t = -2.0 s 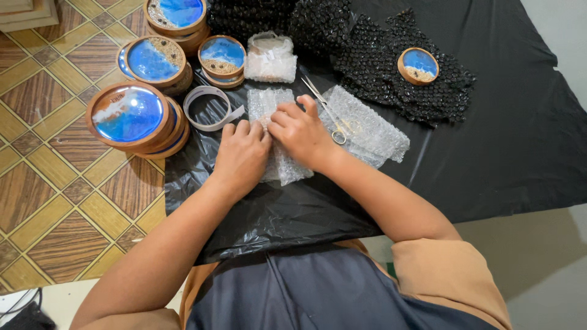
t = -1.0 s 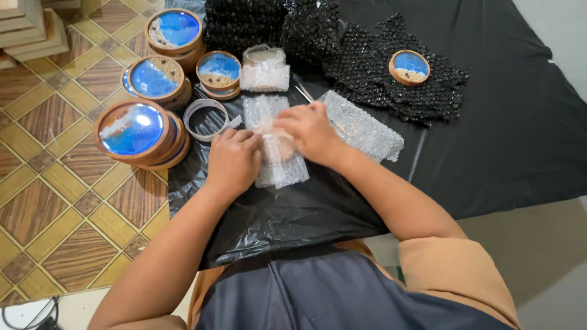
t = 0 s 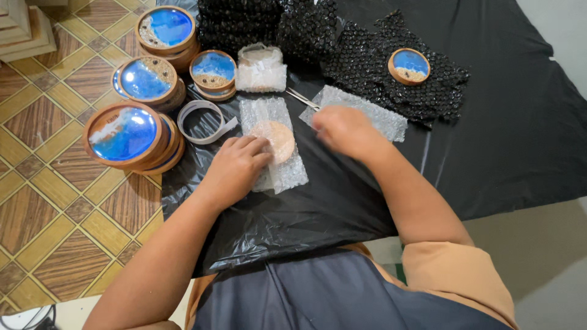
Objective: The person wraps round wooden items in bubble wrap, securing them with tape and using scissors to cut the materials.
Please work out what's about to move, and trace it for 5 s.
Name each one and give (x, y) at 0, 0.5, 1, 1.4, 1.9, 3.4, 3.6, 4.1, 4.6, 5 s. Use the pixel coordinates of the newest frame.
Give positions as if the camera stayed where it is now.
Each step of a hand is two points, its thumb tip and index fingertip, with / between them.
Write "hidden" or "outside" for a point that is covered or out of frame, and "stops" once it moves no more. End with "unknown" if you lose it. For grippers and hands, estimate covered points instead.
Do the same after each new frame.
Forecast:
wooden coaster in clear bubble wrap: (274, 144) (273, 142) (273, 142) (273, 141) (271, 137) (268, 130) (266, 127) (270, 133) stops
gold-handled metal scissors: (307, 103) (325, 114) (325, 114) (325, 114) (325, 114) (325, 114) (325, 114) (306, 102) (306, 100) (316, 100)
clear bubble wrap sheet: (362, 115) (359, 119) (359, 119) (359, 119) (359, 119) (359, 119) (359, 119) (359, 119) (359, 119) (373, 125)
left hand: (263, 162)/(269, 158) (262, 171)/(270, 167) (263, 175)/(267, 158) (265, 189)/(266, 174) (266, 173)/(264, 168) (259, 156)/(265, 153) (277, 168)/(280, 158) (272, 169)/(273, 163) (274, 166)/(272, 164) (276, 166)/(272, 163)
right hand: (320, 134)/(318, 129) (304, 172)/(300, 163) (298, 167)/(288, 168) (301, 175)/(291, 173) (283, 189)/(284, 168) (274, 157)/(276, 148) (275, 154)/(277, 148) (314, 111)/(315, 108) (314, 113)/(318, 107) (321, 111)/(317, 97)

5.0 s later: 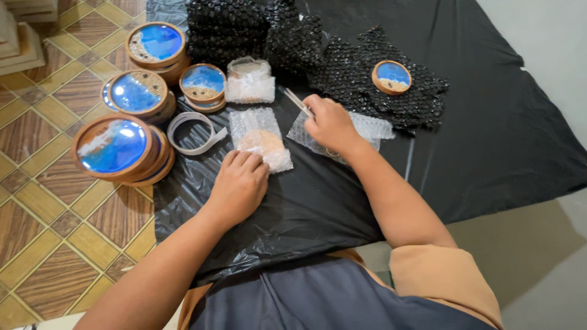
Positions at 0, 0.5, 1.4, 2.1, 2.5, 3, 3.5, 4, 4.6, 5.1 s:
gold-handled metal scissors: (305, 109) (271, 130) (427, 71) (424, 116) (445, 104) (413, 119) (392, 128) (289, 147) (256, 124) (252, 133)
clear bubble wrap sheet: (358, 131) (335, 122) (326, 126) (335, 125) (365, 80) (354, 83) (316, 98) stops
small wooden coaster with blue resin: (392, 77) (392, 77) (392, 77) (394, 72) (448, 49) (375, 73) (342, 84) (346, 93) stops
left hand: (267, 173)/(263, 171) (266, 171)/(267, 163) (266, 171)/(270, 164) (317, 107)/(318, 101) (345, 64)/(344, 67) (342, 76)/(338, 76) (236, 141)/(234, 132) (254, 162)/(251, 159) (205, 131)/(213, 150) (207, 133)/(215, 150)
right hand: (309, 120)/(306, 107) (282, 134)/(271, 125) (416, 48)/(412, 52) (374, 77)/(407, 76) (423, 52)/(456, 53) (359, 86)/(383, 73) (331, 102)/(357, 88) (260, 152)/(253, 139) (286, 126)/(281, 118) (278, 130)/(269, 118)

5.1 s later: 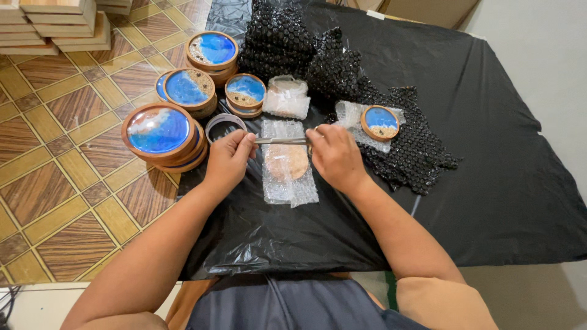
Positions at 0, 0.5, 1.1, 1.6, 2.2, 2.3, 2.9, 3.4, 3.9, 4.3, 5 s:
gold-handled metal scissors: (293, 141) (308, 123) (298, 139) (293, 150) (293, 149) (294, 150) (292, 150) (293, 148) (295, 135) (298, 143) (297, 150)
roll of clear tape: (226, 128) (226, 125) (241, 136) (242, 144) (243, 143) (243, 144) (243, 143) (239, 127) (226, 126) stops
left hand: (251, 134)/(255, 151) (253, 142)/(246, 129) (246, 131)/(250, 124) (248, 132)/(252, 127) (251, 135)/(255, 129) (252, 136)/(256, 130) (252, 135)/(254, 130) (249, 130)/(253, 118) (248, 138)/(249, 126) (256, 134)/(258, 129) (259, 136)/(258, 138)
right hand: (313, 145)/(308, 132) (310, 150)/(325, 135) (302, 166)/(311, 146) (300, 181)/(309, 162) (300, 181)/(309, 164) (300, 181)/(309, 164) (305, 177)/(315, 169) (303, 173)/(311, 167) (307, 158)/(318, 140) (314, 151)/(319, 136) (309, 159)/(315, 142)

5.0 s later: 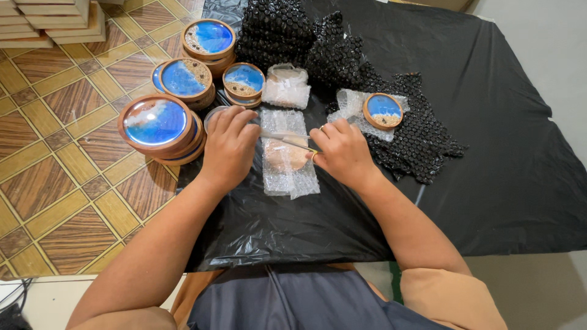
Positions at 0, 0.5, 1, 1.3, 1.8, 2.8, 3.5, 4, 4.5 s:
wooden coaster in clear bubble wrap: (287, 153) (287, 153) (287, 153) (287, 153) (287, 153) (288, 152) (288, 149) (286, 145) (284, 141)
gold-handled metal scissors: (295, 141) (329, 132) (324, 134) (320, 123) stops
left hand: (256, 128)/(256, 129) (269, 143)/(276, 137) (272, 151)/(285, 141) (279, 156)/(292, 146) (278, 160)/(293, 151) (274, 172)/(274, 172) (284, 201)/(280, 182) (281, 177)/(273, 179) (281, 172)/(274, 175)
right hand: (309, 150)/(315, 133) (322, 156)/(341, 150) (325, 157)/(334, 155) (297, 150)/(295, 144) (294, 152)/(298, 152) (290, 163)/(286, 139) (289, 164)/(285, 137) (301, 160)/(294, 135) (298, 164)/(289, 139)

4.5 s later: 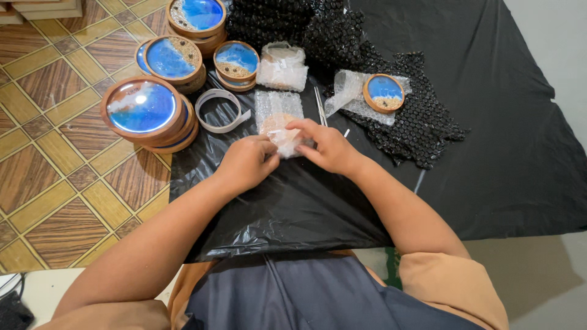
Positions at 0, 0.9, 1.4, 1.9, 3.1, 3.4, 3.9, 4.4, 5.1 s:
left hand: (278, 158)/(271, 160) (273, 147)/(278, 123) (279, 146)/(280, 140) (280, 147)/(280, 129) (278, 143)/(270, 135) (278, 141)/(271, 139) stops
right hand: (296, 149)/(286, 123) (296, 141)/(290, 119) (297, 139)/(292, 118) (300, 133)/(294, 115) (290, 141)/(288, 123) (289, 134)/(288, 136) (283, 136)/(288, 137) (281, 137)/(289, 133) (290, 129)/(290, 130)

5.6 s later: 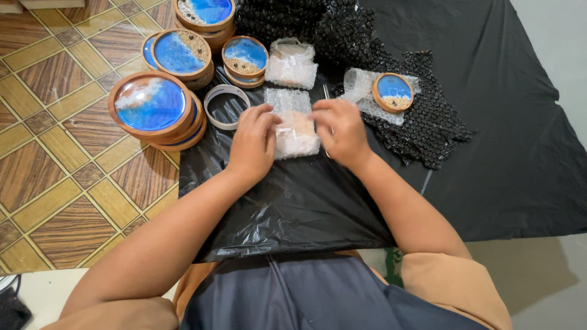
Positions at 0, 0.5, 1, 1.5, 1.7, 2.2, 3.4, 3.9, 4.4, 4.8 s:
wooden coaster in clear bubble wrap: (293, 125) (296, 131) (293, 147) (300, 166) (307, 164) (313, 162) (295, 136) (295, 130) stops
left hand: (272, 129)/(278, 124) (277, 149)/(278, 117) (274, 146)/(278, 107) (285, 155)/(273, 137) (277, 146)/(268, 130) (304, 172)/(305, 109) (291, 163)/(294, 160) (295, 185)/(298, 157) (289, 147)/(287, 147) (284, 148)/(294, 141)
right hand: (320, 122)/(310, 121) (314, 135)/(317, 141) (297, 139)/(298, 118) (294, 156)/(298, 140) (302, 153)/(308, 139) (309, 143)/(314, 126) (311, 157)/(314, 155) (315, 162)/(319, 156) (314, 136)/(310, 129) (316, 139)/(314, 134)

